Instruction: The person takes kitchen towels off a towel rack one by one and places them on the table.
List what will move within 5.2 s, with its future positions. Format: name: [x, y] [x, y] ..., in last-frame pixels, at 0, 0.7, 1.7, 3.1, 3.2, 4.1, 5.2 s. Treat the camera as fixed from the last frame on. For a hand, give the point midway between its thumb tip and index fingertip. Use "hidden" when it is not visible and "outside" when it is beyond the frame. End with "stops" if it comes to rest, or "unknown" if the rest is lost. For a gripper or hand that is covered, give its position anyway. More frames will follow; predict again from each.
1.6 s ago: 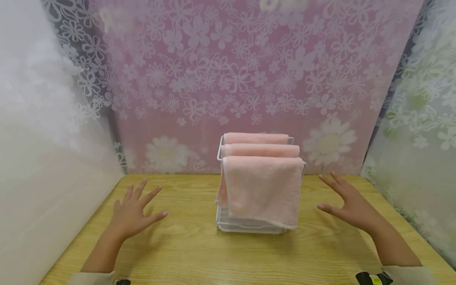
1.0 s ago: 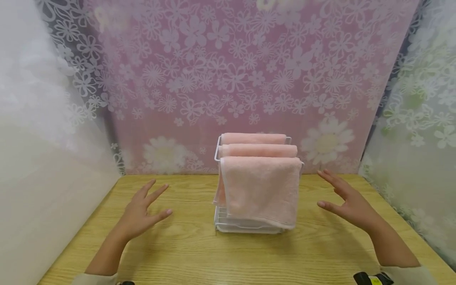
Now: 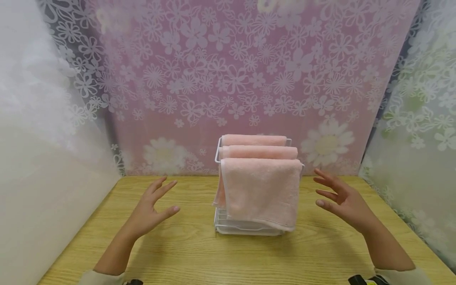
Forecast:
left hand: [183, 194] [192, 187] [205, 178] [228, 164] [229, 164] [235, 164] [263, 163]
right hand: [321, 185] [315, 179] [309, 171] [307, 167] stops

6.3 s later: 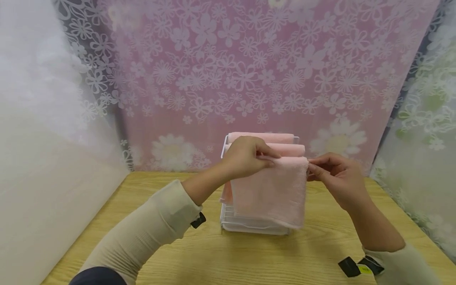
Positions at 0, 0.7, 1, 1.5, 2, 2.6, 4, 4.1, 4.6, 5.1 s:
pink kitchen towel: [269, 191] [270, 186] [268, 184] [267, 189] [267, 193] [264, 196] [251, 223] [251, 222] [246, 216] [236, 212]
left hand: [282, 161] [281, 153] [280, 154] [281, 161] [274, 173] [268, 182] [256, 198] [255, 195] [248, 191] [237, 186]

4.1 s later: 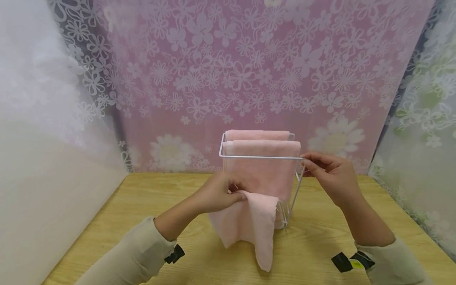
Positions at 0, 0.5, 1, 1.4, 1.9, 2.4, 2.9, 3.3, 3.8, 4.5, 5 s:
pink kitchen towel: [249, 222] [244, 216] [234, 212] [220, 210] [205, 208] [198, 202] [198, 193] [203, 185] [209, 175] [192, 189] [178, 193]
left hand: [253, 195] [246, 190] [235, 185] [222, 184] [207, 183] [197, 178] [195, 171] [200, 163] [205, 154] [182, 168] [166, 177]

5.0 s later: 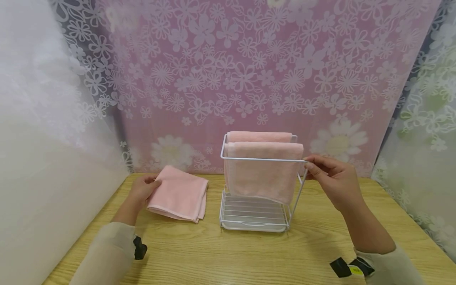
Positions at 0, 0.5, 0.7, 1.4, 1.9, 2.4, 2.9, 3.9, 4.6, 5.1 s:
pink kitchen towel: [179, 195] [176, 198] [176, 199] [183, 198] [190, 197] [196, 195] stops
left hand: [167, 178] [162, 189] [161, 193] [169, 197] [175, 194] [181, 192] [178, 187] [186, 177] [195, 170] [200, 165]

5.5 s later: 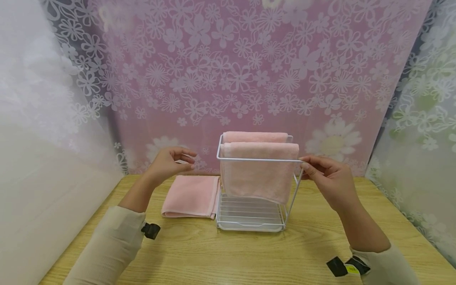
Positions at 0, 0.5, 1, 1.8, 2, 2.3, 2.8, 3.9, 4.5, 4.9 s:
left hand: [201, 161] [210, 157] [215, 151] [226, 146] [230, 145] [235, 145] [249, 146] [266, 148] [266, 146] [266, 140]

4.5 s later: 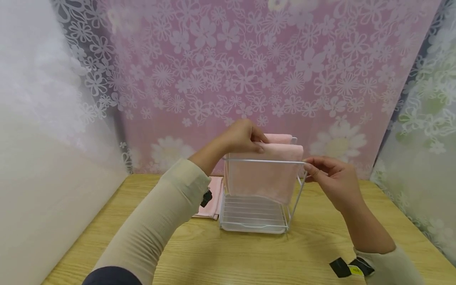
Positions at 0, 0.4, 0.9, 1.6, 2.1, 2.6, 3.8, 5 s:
pink kitchen towel: [262, 171] [264, 166] [263, 167] [262, 164] [257, 160] [251, 148] [228, 132] [202, 133]
left hand: [270, 147] [270, 141] [269, 141] [263, 145] [253, 146] [234, 139] [201, 136] [176, 136]

